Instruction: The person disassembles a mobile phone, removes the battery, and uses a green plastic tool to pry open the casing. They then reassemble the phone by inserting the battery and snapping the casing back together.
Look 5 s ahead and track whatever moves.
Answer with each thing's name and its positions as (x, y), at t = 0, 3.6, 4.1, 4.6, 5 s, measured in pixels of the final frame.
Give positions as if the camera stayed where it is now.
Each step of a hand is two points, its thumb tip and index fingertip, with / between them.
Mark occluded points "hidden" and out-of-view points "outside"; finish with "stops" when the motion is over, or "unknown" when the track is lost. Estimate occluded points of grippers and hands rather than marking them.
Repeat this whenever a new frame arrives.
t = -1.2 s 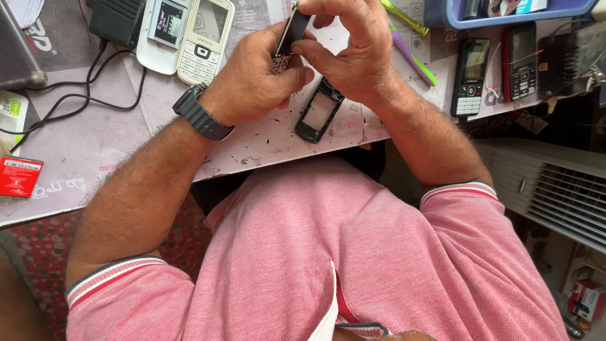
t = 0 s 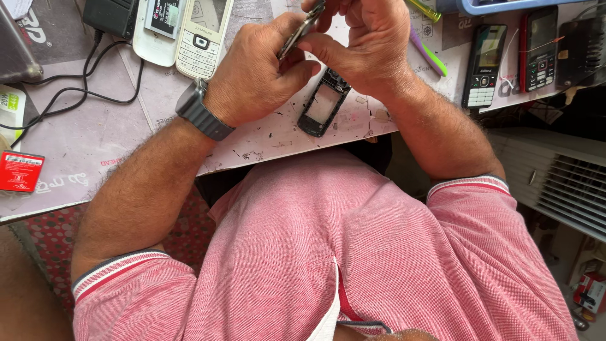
phone circuit board with screen and keypad contacts: (300, 31) hidden hidden (332, 86) (370, 58)
black phone housing frame: (324, 103) hidden hidden (269, 44) (294, 44)

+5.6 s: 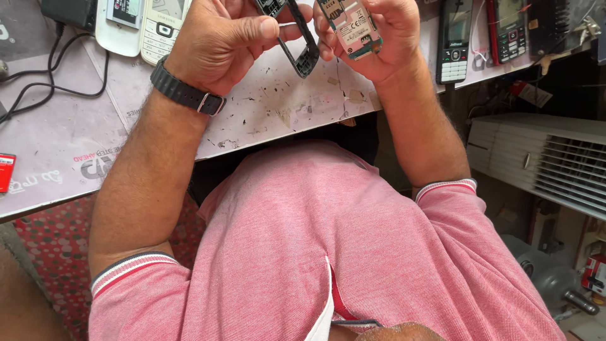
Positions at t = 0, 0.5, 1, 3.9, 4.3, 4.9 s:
phone circuit board with screen and keypad contacts: (348, 19) (336, 32) (307, 34) (306, 44) (300, 30) (296, 14)
black phone housing frame: (289, 28) (291, 33) (273, 16) (304, 49) (300, 35) (293, 19)
left hand: (274, 28)/outside (279, 48)/outside (290, 53)/(285, 14) unknown
right hand: outside/(334, 12) (331, 45)/outside (299, 47)/(307, 8) (332, 47)/(318, 41) (329, 45)/(316, 32) (332, 42)/(313, 4)

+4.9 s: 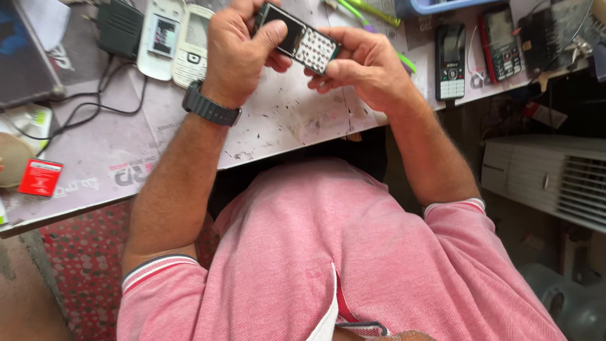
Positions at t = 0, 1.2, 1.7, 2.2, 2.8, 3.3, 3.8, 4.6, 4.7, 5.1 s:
phone circuit board with screen and keypad contacts: (298, 41) (275, 63) (277, 68) (272, 64) (274, 56) (270, 51) (278, 63) (274, 64) (275, 62) (277, 67)
black phone housing frame: (296, 45) (275, 67) (277, 70) (272, 65) (274, 56) (270, 51) (278, 63) (274, 64) (275, 62) (277, 67)
green and purple toothbrush: (373, 32) (373, 32) (373, 32) (368, 35) (356, 5) (322, 17) (311, 24) hidden hidden hidden
left hand: (281, 22)/(282, 14) (245, 12)/(298, 44) (280, 40)/(305, 39) (285, 43)/(289, 37) (283, 32)/(292, 20) (286, 32)/(288, 4) (290, 33)/(296, 37) (289, 35)/(294, 36) (289, 35)/(295, 38) (293, 40)/(301, 34)
right hand: (330, 63)/(314, 33) (293, 46)/(298, 47) (305, 11)/(303, 32) (388, 22)/(394, 23) (372, 28)/(369, 5) (339, 33)/(333, 8) (341, 28)/(332, 13) (349, 30)/(340, 20) (343, 36)/(336, 25) (343, 30)/(338, 22)

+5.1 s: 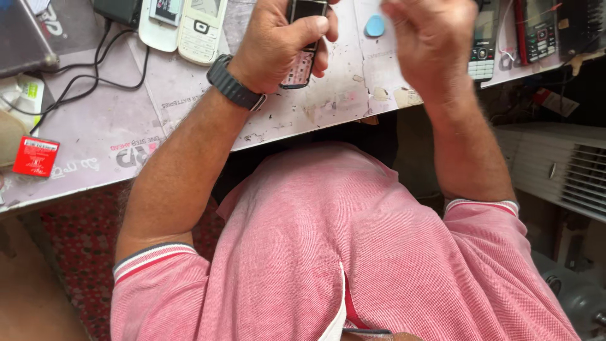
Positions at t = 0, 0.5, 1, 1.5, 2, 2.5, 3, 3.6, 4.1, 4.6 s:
phone circuit board with screen and keypad contacts: (302, 47) (306, 44) (302, 42) (298, 42) (298, 40) (292, 38) (294, 38) (302, 45) (312, 22) (314, 25)
black phone housing frame: (302, 47) (306, 44) (302, 42) (298, 42) (298, 40) (292, 38) (294, 38) (302, 45) (314, 16) (317, 17)
green and purple toothbrush: hidden hidden (359, 10) (359, 0) (376, 2) (372, 2) outside (365, 3) (390, 7) outside
left hand: (324, 17)/(332, 11) (328, 15)/(336, 7) (320, 9)/(328, 9) (319, 8)/outside (320, 5)/outside (316, 4)/outside (320, 12)/outside (326, 21)/(333, 8) (335, 35)/(343, 3) (333, 35)/(336, 10)
right hand: (382, 9)/outside (385, 9)/outside (378, 18)/(375, 2) (390, 9)/outside (382, 13)/outside (378, 12)/outside outside (378, 5)/(379, 5) (405, 17)/outside (416, 9)/outside

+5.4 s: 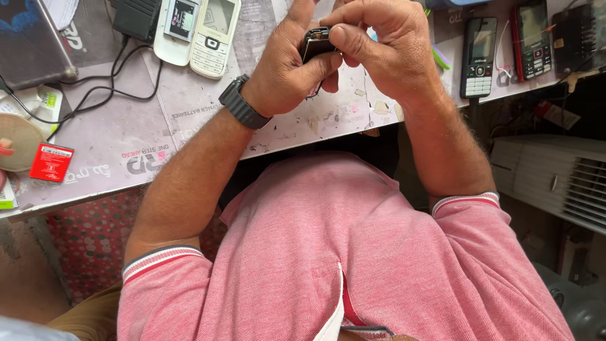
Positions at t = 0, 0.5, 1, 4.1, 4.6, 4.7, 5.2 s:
phone circuit board with screen and keypad contacts: (318, 49) (306, 60) (288, 46) (303, 86) stops
black phone housing frame: (318, 40) (306, 59) (289, 45) (304, 80) stops
white phone front cover with keypad: (214, 36) (214, 36) (214, 36) (214, 36) (234, 65) (237, 66) (243, 70)
left hand: (335, 57)/outside (322, 40)/outside outside (227, 83)/(191, 63) (227, 30)/(242, 51) (227, 28)/(246, 44) (248, 61)/(251, 54)
right hand: (333, 30)/(330, 26) (351, 17)/(342, 6) (299, 82)/(334, 30) unknown

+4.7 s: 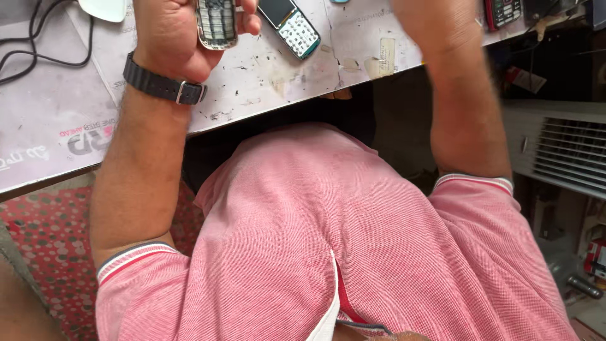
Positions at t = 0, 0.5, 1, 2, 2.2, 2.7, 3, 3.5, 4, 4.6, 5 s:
green and purple toothbrush: hidden hidden hidden outside outside (282, 1) hidden hidden hidden hidden hidden
white phone front cover with keypad: (217, 18) (223, 21) (237, 20) (242, 37) (233, 40) (238, 45) (233, 47) (236, 74) (226, 50) (227, 45) (230, 47)
left hand: outside (228, 7)/outside (257, 11)/outside (256, 34)/outside (252, 37)/outside (254, 44)/outside (254, 42)/outside (249, 37)/(247, 48) (196, 14)/(233, 28) (255, 43)/outside (260, 47)/outside

